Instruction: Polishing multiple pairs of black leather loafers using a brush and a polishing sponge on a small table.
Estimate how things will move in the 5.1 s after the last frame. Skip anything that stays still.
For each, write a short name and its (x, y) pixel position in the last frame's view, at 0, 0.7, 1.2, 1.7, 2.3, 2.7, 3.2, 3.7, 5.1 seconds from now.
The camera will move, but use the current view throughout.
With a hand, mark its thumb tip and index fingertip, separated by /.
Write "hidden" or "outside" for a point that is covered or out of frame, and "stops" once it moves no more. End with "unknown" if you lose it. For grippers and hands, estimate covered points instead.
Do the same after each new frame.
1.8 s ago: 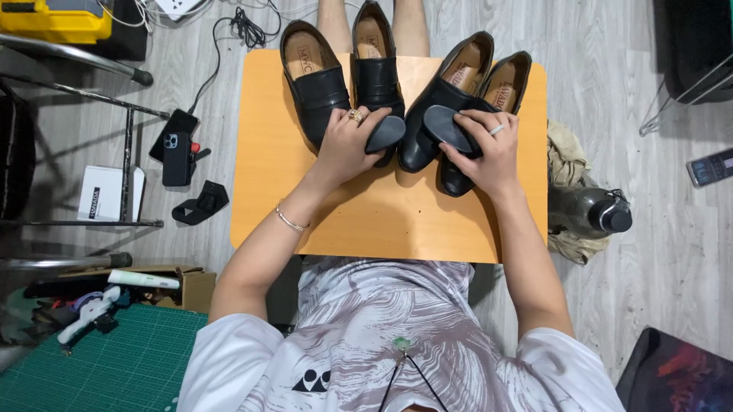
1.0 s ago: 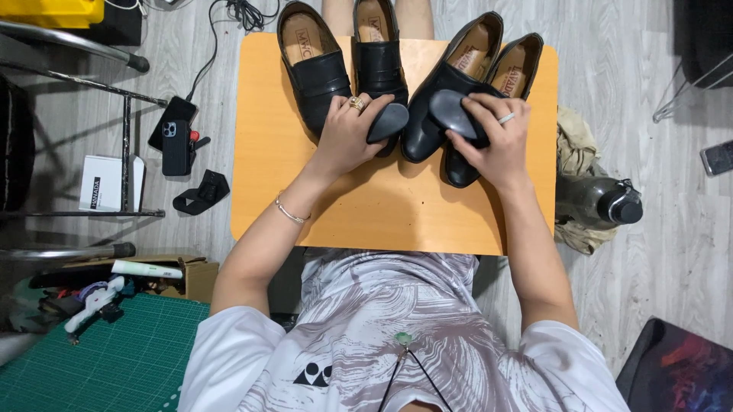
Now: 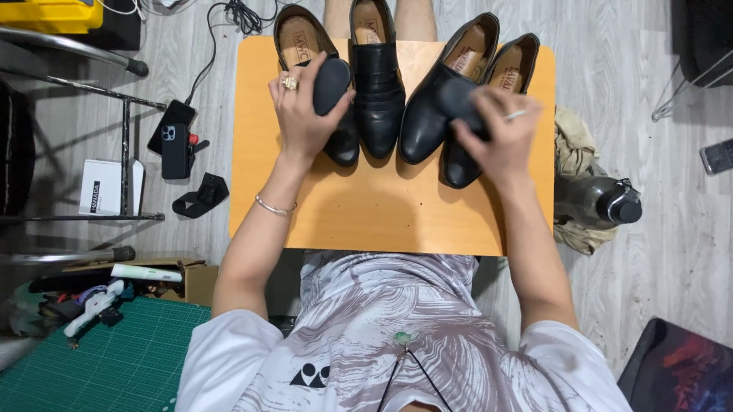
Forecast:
black oval shoe brush: (331, 87) (359, 105) (359, 104) (348, 93) (341, 82) (388, 130) (380, 117) stops
black oval shoe brush: (462, 105) (457, 112) (464, 108) (494, 95) (439, 122) (486, 94) (469, 102) (475, 97) (436, 118)
left hand: (353, 90)/(325, 55) (376, 107)/(359, 75) (376, 107)/(360, 75) (369, 98)/(347, 62) (357, 88)/(337, 50) (401, 141)/(399, 104) (390, 125)/(390, 91) (394, 138)/(396, 99) (387, 138)/(392, 98)
right hand: (458, 121)/(472, 95) (450, 127)/(468, 101) (459, 124)/(475, 95) (485, 104)/(507, 79) (438, 137)/(446, 109) (478, 106)/(497, 80) (464, 113)/(479, 87) (465, 108)/(483, 82) (436, 133)/(443, 110)

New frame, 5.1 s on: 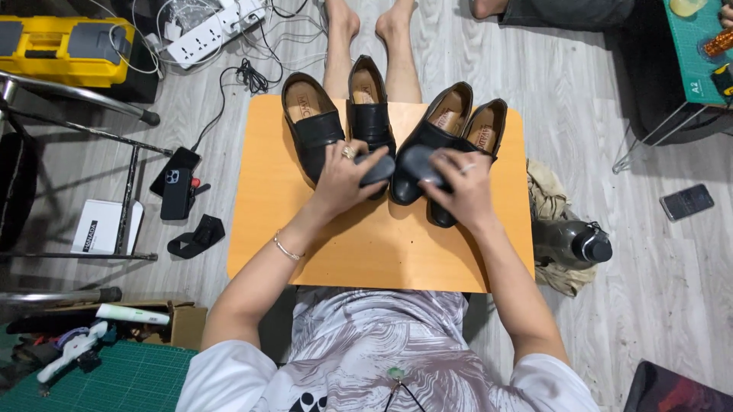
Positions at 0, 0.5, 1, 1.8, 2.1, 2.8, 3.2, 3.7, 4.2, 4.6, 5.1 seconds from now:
black oval shoe brush: (376, 171) (374, 164) (364, 157) (367, 162) (364, 158) (341, 140) (366, 158) (340, 141) (355, 154) (355, 150) (368, 156)
black oval shoe brush: (425, 166) (416, 177) (436, 164) (411, 177) (410, 175) (445, 155) (415, 173) (445, 157) (433, 171) (439, 162) (431, 163)
left hand: (382, 183)/(386, 150) (383, 176)/(383, 142) (369, 172)/(372, 137) (376, 173)/(375, 140) (372, 169)/(372, 136) (353, 150)/(343, 119) (377, 169)/(372, 135) (354, 148)/(342, 119) (368, 163)/(360, 130) (369, 159)/(363, 126) (376, 167)/(375, 131)
right hand: (425, 179)/(430, 160) (414, 188)/(417, 166) (435, 179)/(439, 156) (408, 187)/(413, 166) (411, 187)/(414, 165) (443, 168)/(453, 146) (417, 188)/(419, 163) (440, 169)/(453, 148) (433, 186)/(439, 166) (435, 173)/(446, 155) (430, 175)/(437, 153)

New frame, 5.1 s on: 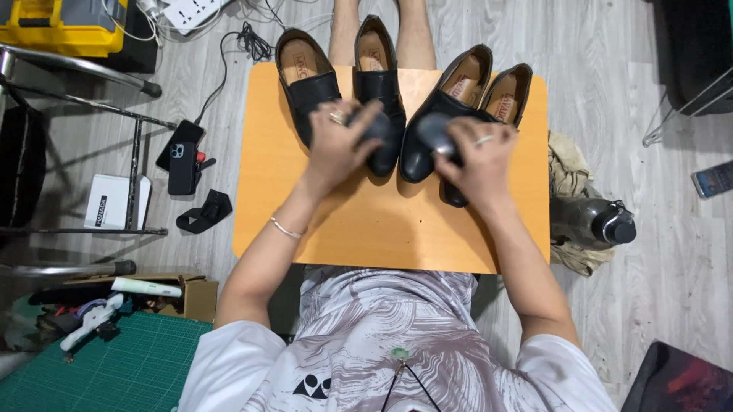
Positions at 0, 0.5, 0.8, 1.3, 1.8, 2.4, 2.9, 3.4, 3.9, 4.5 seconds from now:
black oval shoe brush: (440, 136) (432, 144) (438, 134) (446, 137) (445, 139) (447, 141) (448, 142) (487, 125) (467, 132) (559, 116)
left hand: (382, 141)/(380, 102) (394, 147)/(395, 108) (385, 134)/(383, 95) (379, 134)/(375, 95) (378, 135)/(373, 98) (378, 138)/(375, 100) stops
right hand: (439, 150)/(447, 126) (432, 160)/(437, 138) (436, 150)/(447, 129) (441, 148)/(452, 126) (438, 151)/(450, 129) (442, 152)/(452, 130) (442, 152)/(452, 131) (479, 133)/(489, 111) (459, 142)/(470, 118) (553, 121)/(577, 103)

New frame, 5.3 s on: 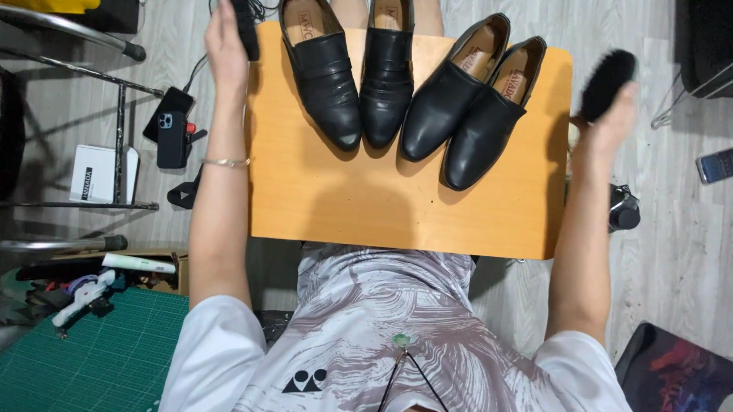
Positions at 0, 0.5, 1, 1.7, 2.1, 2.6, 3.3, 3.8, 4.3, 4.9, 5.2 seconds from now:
black oval shoe brush: (245, 27) (304, 38) (291, 46) (288, 71) (360, 100) (349, 108) (292, 105) (324, 123) (355, 126) (377, 110) (379, 111)
black oval shoe brush: (607, 85) (509, 45) (502, 47) (516, 87) (472, 97) (457, 125) (488, 126) (442, 133) (419, 135) (408, 128) (412, 131)
black MWC strap loafer: (323, 69) (332, 74) (318, 95) stops
black MWC strap loafer: (387, 64) (380, 81) (368, 103) stops
black Lavado plain loafer: (452, 88) (436, 89) (420, 105) stops
black Lavado plain loafer: (491, 114) (482, 101) (465, 107) stops
left hand: (224, 10)/(248, 17) (317, 38)/(302, 19) (306, 50)/(301, 40) (305, 70)/(288, 41) (387, 115)/(393, 76) (355, 121)/(361, 80) (302, 122)/(306, 88) (349, 143)/(355, 113) (375, 142)/(372, 107) (380, 126)/(374, 88) (384, 126)/(377, 87)
right hand: (635, 88)/(605, 86) (528, 44)/(502, 45) (521, 43)/(502, 58) (515, 104)/(531, 61) (470, 116)/(485, 68) (464, 148)/(465, 104) (491, 149)/(495, 107) (448, 151)/(446, 111) (425, 153)/(423, 110) (411, 152)/(414, 111) (412, 154)/(417, 111)

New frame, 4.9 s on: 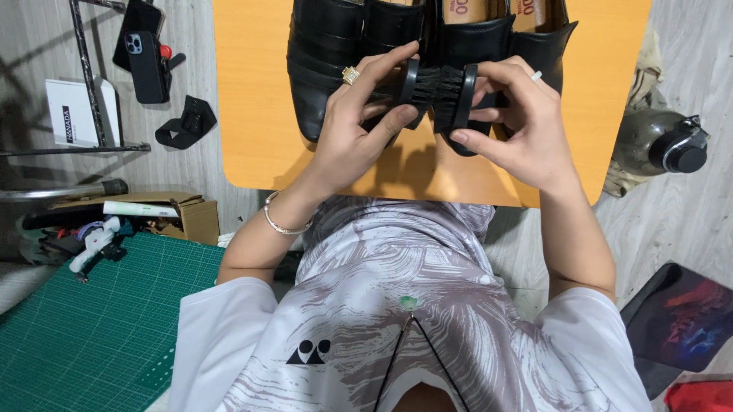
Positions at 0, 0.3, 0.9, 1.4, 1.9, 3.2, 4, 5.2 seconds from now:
black oval shoe brush: (417, 87) (419, 90) (416, 107) (418, 99) (418, 82) (422, 101) (431, 51) (430, 67)
black oval shoe brush: (457, 100) (462, 102) (454, 110) (449, 107) (460, 111) (421, 143) (427, 89) (415, 103)
iPhone in a black case: (147, 66) (147, 66) (147, 66) (147, 66) (147, 66) (147, 66) (147, 66) (82, 14)
left hand: (419, 113)/(415, 50) (425, 116)/(419, 49) (430, 128)/(417, 55) (431, 116)/(419, 50) (453, 142)/(409, 40) (436, 166)/(408, 84) (265, 84)/(197, 10) (86, 31)/(65, 0)
right hand: (457, 134)/(469, 74) (458, 135)/(473, 72) (451, 142)/(464, 88) (446, 141)/(455, 85) (443, 135)/(472, 75) (424, 169)/(457, 85) (462, 106)/(494, 49) (433, 131)/(488, 14)

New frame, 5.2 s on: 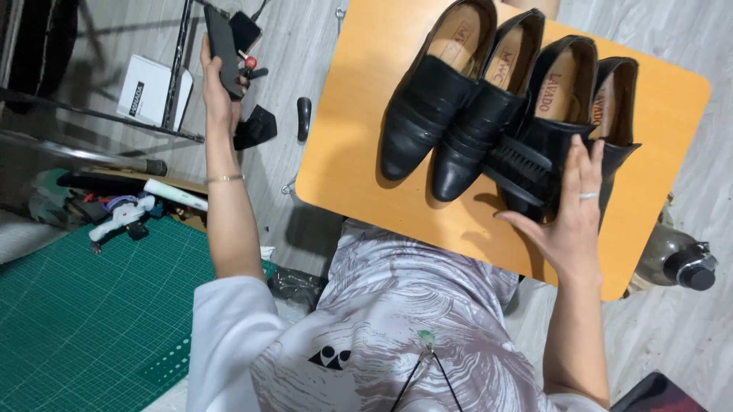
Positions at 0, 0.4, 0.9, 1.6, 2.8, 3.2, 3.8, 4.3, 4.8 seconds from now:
iPhone in a black case: (222, 50) (280, 30) (464, 97) (541, 149) (530, 152) (527, 151) (528, 153) (527, 168) (525, 172)
left hand: (217, 62)/(207, 35) (246, 63)/(291, 14) (411, 114)/(476, 85) (488, 152)/(544, 130) (476, 153)/(510, 126) (473, 158)/(499, 125) (474, 159)/(502, 126) (455, 158)/(507, 135) (453, 161)/(503, 138)
right hand: (497, 215)/(573, 147) (499, 238)/(602, 159) (513, 250)/(647, 180) (511, 219)/(594, 146) (511, 212)/(584, 147) (521, 190)/(581, 142) (498, 218)/(582, 145) (506, 208)/(568, 147) (510, 211)/(561, 153)

